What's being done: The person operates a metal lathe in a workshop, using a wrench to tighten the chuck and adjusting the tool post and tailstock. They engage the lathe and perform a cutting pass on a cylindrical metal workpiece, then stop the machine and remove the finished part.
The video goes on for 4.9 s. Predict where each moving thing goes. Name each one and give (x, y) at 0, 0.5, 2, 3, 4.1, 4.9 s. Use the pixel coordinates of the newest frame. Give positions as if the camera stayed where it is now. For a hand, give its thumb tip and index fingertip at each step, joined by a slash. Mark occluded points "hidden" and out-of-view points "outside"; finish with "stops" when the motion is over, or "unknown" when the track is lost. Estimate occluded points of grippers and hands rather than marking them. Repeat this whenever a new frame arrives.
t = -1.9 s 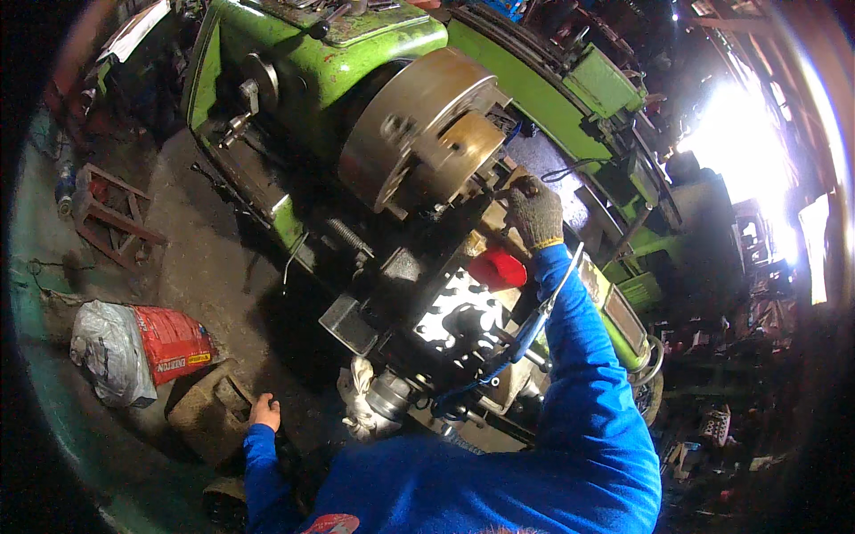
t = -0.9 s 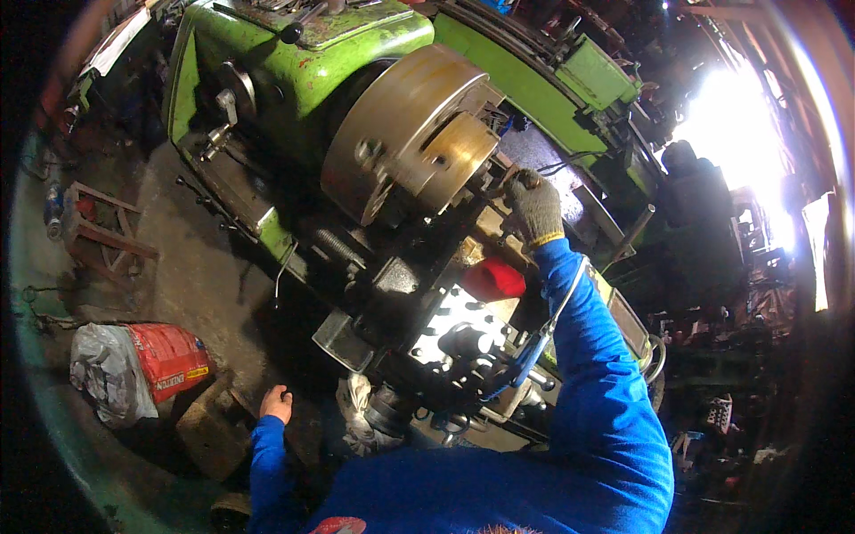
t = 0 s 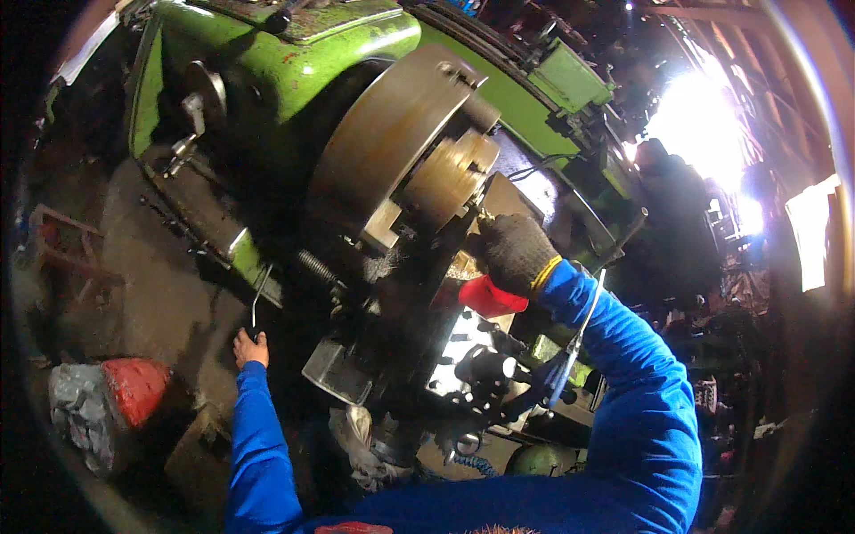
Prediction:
small red-handled brush: (482, 214) (496, 223) (508, 168) (514, 183) (496, 177) (481, 209)
bent metal lathe control lever with black knob: (254, 310) (256, 295) (260, 290) (259, 299) (271, 282) (268, 283)
left hand: (261, 334)/(240, 328) (253, 296)/(258, 313) (264, 327)/(249, 308) (267, 314)/(254, 318) (248, 264)/(262, 281) (249, 261)/(258, 277)
right hand: (485, 258)/(478, 248) (512, 222)/(503, 215) (519, 190)/(516, 183) (530, 206)/(528, 201) (511, 188)/(511, 185) (488, 248)/(493, 231)

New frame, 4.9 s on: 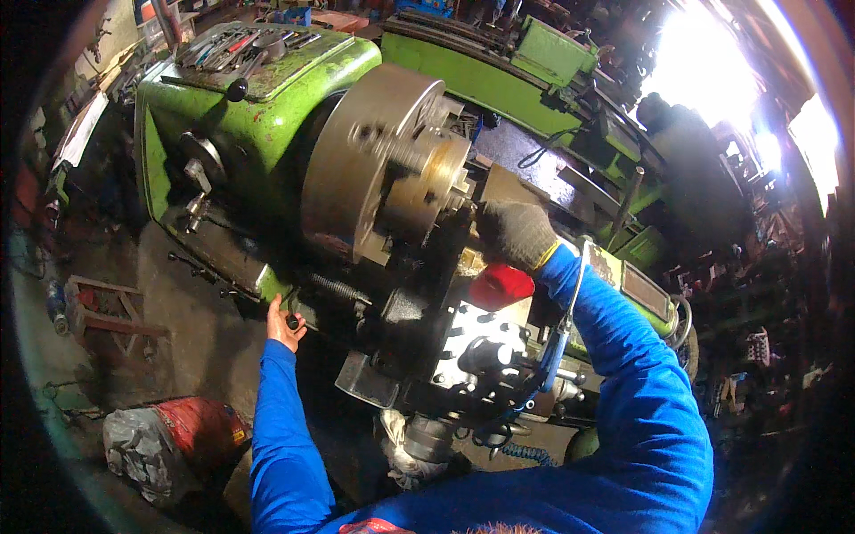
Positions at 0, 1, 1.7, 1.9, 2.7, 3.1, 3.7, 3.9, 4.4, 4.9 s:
small red-handled brush: (472, 207) (521, 188) hidden hidden (495, 195) hidden hidden hidden hidden hidden
left hand: (277, 292)/(291, 306) (272, 319)/(275, 325) (284, 489)/(274, 489) (296, 504)/(290, 501) (299, 494)/(294, 492) (293, 490)/(291, 489) (287, 482)/(289, 481) (264, 466)/(272, 464) (298, 470)/(297, 468) (296, 472)/(294, 471)
right hand: (485, 243)/(487, 225) (541, 195)/(533, 187) (457, 246)/(452, 241) (469, 238)/(467, 230) (515, 191)/(518, 184) (562, 249)/(560, 244) (553, 272)/(559, 255) (546, 293)/(548, 284) (544, 310)/(552, 296) (542, 314)/(551, 304)

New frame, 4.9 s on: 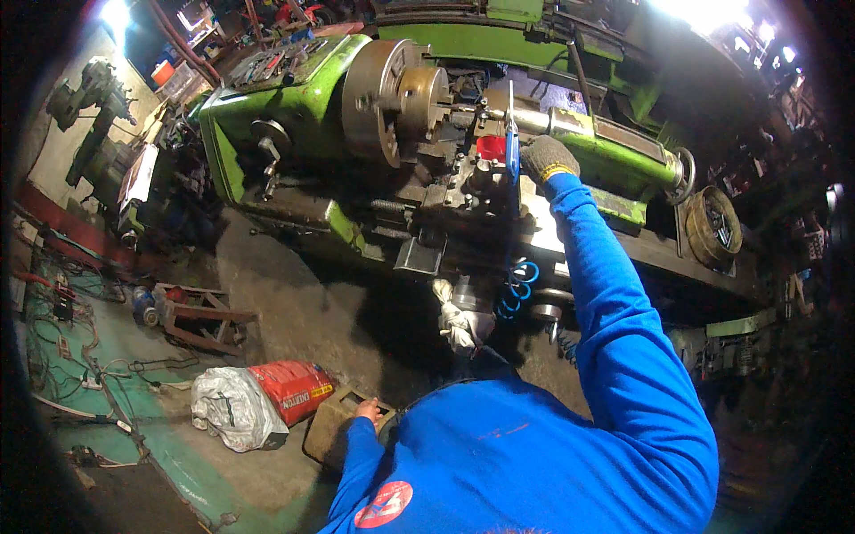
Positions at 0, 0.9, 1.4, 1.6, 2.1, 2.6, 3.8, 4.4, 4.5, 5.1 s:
bent metal lathe control lever with black knob: (350, 251) (350, 251) (350, 251) (350, 251) (350, 251) (350, 251) (360, 270) (358, 250) stops
left hand: (375, 396)/(375, 400) (379, 395)/(377, 399) (386, 401)/(387, 406) (393, 395)/(384, 398) (377, 313)/(373, 317) (348, 257)/(356, 271) (385, 308)/(371, 287) (411, 212)/(410, 205) (424, 188)/(422, 181) (484, 152)/(477, 148)
right hand: (522, 157)/(534, 155) (522, 147)/(525, 147) (583, 259)/(577, 256) (589, 345)/(590, 344) (541, 411)/(537, 418) (554, 429)/(557, 433) (599, 386)/(605, 382) (546, 154)/(547, 143) (522, 158)/(519, 145) (513, 155)/(508, 153)

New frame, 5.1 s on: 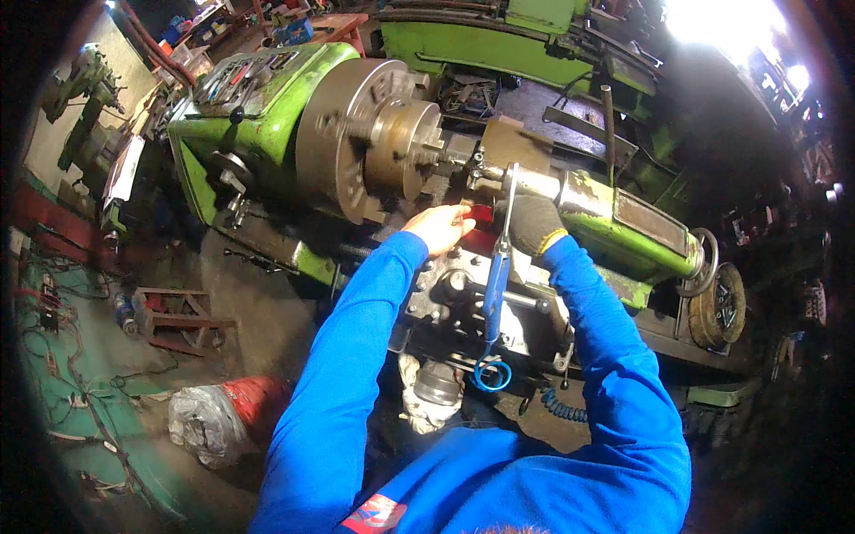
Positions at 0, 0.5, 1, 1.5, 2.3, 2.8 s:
left hand: (473, 223)/(466, 210) (457, 257)/(448, 234) (447, 253)/(445, 233) (449, 251)/(450, 233) (476, 220)/(465, 198) (463, 221)/(442, 201)
right hand: (509, 224)/(504, 219) (541, 219)/(542, 211) (542, 227)/(543, 218) (566, 175)/(566, 174) (516, 210)/(513, 205) (545, 216)/(558, 204)

